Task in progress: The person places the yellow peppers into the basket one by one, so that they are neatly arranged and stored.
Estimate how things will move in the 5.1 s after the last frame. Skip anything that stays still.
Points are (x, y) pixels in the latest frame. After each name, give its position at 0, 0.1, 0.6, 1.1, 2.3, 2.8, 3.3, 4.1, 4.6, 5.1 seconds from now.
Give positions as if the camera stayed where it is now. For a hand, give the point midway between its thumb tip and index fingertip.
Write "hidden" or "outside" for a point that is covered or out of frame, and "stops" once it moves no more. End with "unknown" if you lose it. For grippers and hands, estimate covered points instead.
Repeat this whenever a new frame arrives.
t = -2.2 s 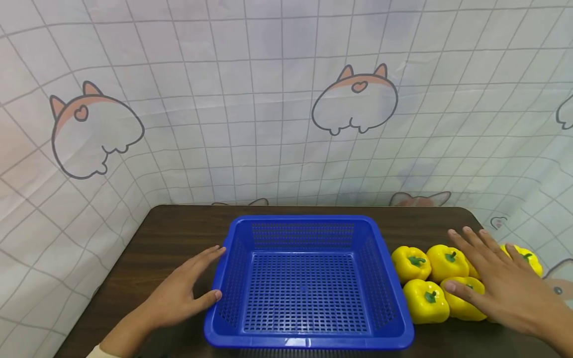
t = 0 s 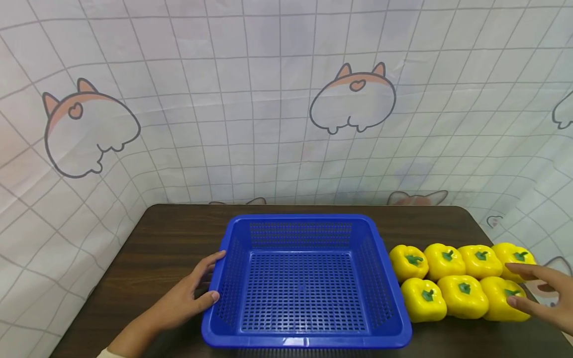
yellow bell pepper: (504, 298) (504, 298) (504, 298) (506, 299) (510, 298) (519, 290) (513, 276) (502, 253) (482, 246) (466, 240)
right hand: (496, 274) (497, 276) (498, 284) (496, 287) (506, 288) (514, 278) unknown

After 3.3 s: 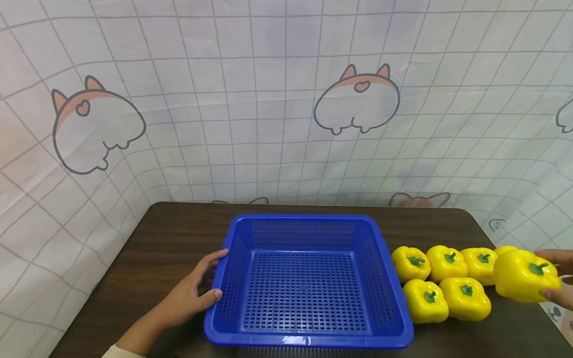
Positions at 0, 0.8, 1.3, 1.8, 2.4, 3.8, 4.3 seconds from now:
yellow bell pepper: (515, 279) (504, 256) (483, 249) (467, 242) (451, 238) (417, 229) (407, 228)

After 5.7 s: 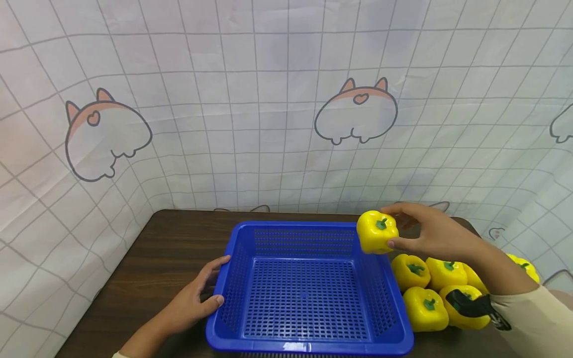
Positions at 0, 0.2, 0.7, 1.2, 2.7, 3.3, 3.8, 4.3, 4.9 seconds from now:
yellow bell pepper: (377, 232) (373, 232) (367, 232) (358, 231) (336, 230) (327, 231) (319, 233) (313, 234) (304, 238)
right hand: (379, 226) (375, 226) (368, 226) (360, 225) (338, 223) (330, 225) (322, 228) (316, 228) (308, 231)

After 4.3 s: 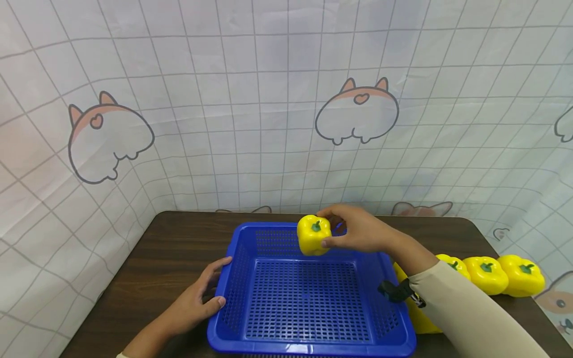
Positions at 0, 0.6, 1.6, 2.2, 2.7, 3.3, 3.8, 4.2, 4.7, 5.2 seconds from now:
yellow bell pepper: (314, 235) (306, 238) (295, 243) (289, 248) (285, 248) (277, 250) (272, 254) (268, 253) (265, 253) (262, 254)
right hand: (317, 229) (309, 232) (298, 238) (292, 241) (289, 241) (281, 243) (275, 248) (272, 248) (269, 247) (267, 248)

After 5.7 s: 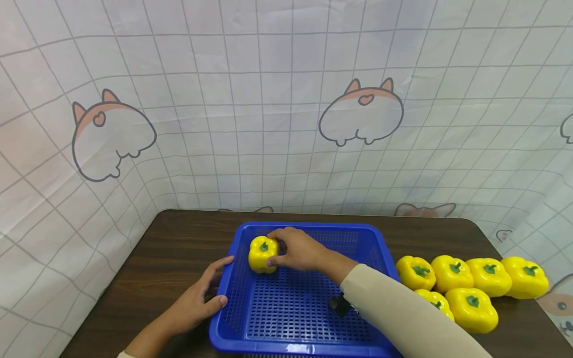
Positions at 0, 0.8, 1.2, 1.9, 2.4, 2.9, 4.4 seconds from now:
right hand: (267, 247) (268, 246) (273, 243) (291, 240) (310, 240) (321, 237) (366, 244)

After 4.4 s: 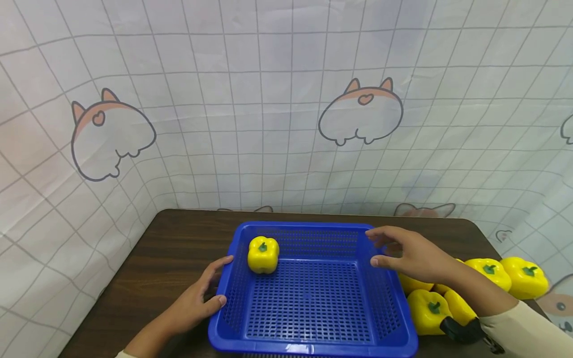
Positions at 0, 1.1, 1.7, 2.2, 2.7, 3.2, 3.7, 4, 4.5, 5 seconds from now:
right hand: (365, 244) (398, 254) (411, 262) (423, 266) (437, 272) (447, 275) (458, 279) (462, 282) (466, 293) (466, 299)

